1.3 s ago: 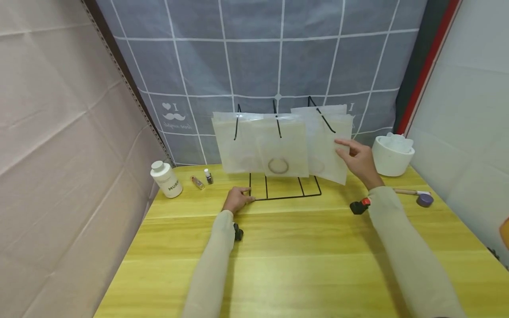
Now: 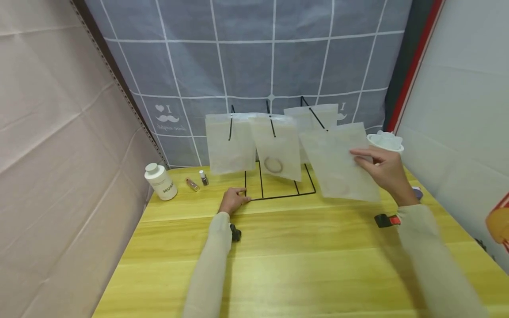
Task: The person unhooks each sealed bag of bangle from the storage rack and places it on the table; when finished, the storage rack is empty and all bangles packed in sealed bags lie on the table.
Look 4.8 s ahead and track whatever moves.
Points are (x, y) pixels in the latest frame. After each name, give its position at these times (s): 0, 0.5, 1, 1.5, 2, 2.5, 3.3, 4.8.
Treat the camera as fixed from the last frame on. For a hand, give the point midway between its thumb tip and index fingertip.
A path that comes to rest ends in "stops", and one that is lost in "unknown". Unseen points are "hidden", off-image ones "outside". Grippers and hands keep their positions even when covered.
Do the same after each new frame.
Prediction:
sealed bag with pink bangle: (340, 163) (382, 200) (402, 235) (404, 232) (401, 231) (400, 230) (384, 238) (384, 238)
sealed bag with pale bangle: (310, 119) (310, 119) (310, 119) (310, 119) (310, 119) (310, 119) (310, 119) (318, 146)
right hand: (356, 156) (401, 185) (411, 223) (411, 221) (410, 218) (411, 218) (349, 148) (332, 142)

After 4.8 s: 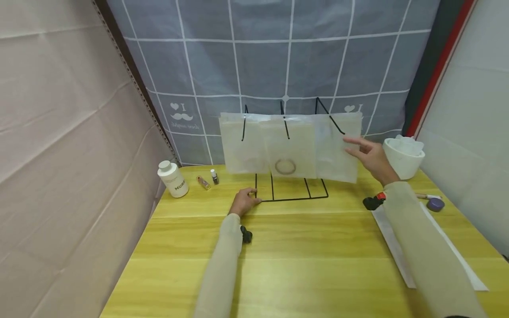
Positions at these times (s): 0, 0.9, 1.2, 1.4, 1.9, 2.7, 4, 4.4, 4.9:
sealed bag with pale bangle: (336, 148) (354, 165) (369, 179) (367, 211) (363, 239) (360, 239) (351, 241) stops
right hand: (348, 144) (373, 159) (388, 175) (378, 195) (371, 222) (372, 227) (322, 159) (309, 153) (306, 153)

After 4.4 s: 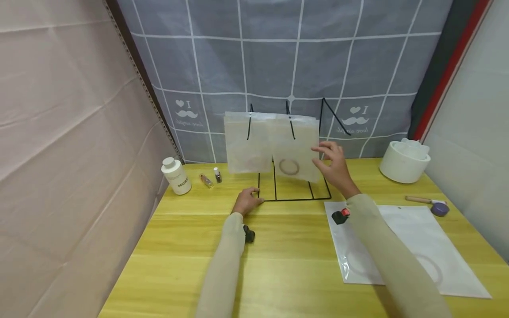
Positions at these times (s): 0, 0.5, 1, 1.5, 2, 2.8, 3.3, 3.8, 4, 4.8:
sealed bag with dark brown bangle: (293, 149) (291, 150) (291, 149) (295, 155) (300, 163) (312, 196) (316, 241) stops
right hand: (314, 154) (311, 154) (306, 150) (309, 154) (313, 161) (329, 193) (325, 223) stops

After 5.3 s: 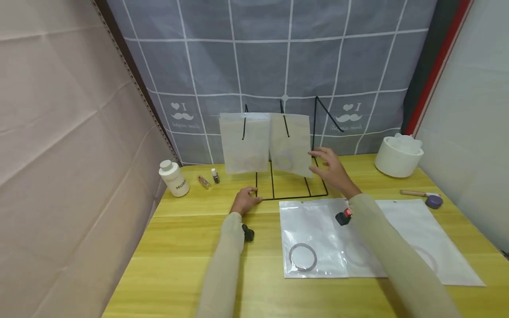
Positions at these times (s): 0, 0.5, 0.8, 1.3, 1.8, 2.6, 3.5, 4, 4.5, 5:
sealed bag with blue-gray bangle: (290, 144) (290, 144) (291, 149) (295, 159) (299, 169) (281, 239) (263, 236) stops
right hand: (310, 160) (297, 146) (298, 150) (308, 158) (314, 168) (291, 226) (285, 214) (325, 187) stops

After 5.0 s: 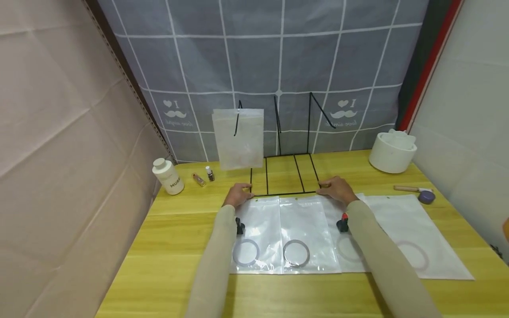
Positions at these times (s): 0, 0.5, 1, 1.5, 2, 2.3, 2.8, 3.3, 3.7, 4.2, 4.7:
sealed bag with light pink bangle: (239, 140) (239, 140) (239, 140) (241, 143) (241, 149) (239, 154) (237, 165) (232, 180) (219, 218) (210, 238) (209, 235)
left hand: (252, 191) (235, 168) (219, 139) (228, 137) (230, 141) (227, 146) (221, 156) (214, 171) (199, 205) (196, 222) (199, 222)

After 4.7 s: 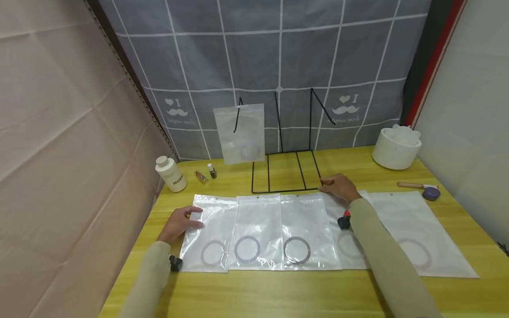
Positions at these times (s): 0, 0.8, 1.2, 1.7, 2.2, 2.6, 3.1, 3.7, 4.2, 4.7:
sealed bag with purple bangle: (240, 134) (240, 134) (240, 134) (240, 134) (242, 134) (242, 135) (244, 136) (240, 150) (233, 165) (197, 197)
left hand: (201, 219) (201, 222) (209, 198) (221, 158) (225, 130) (226, 121) (229, 128) (223, 142) (215, 157) (171, 192)

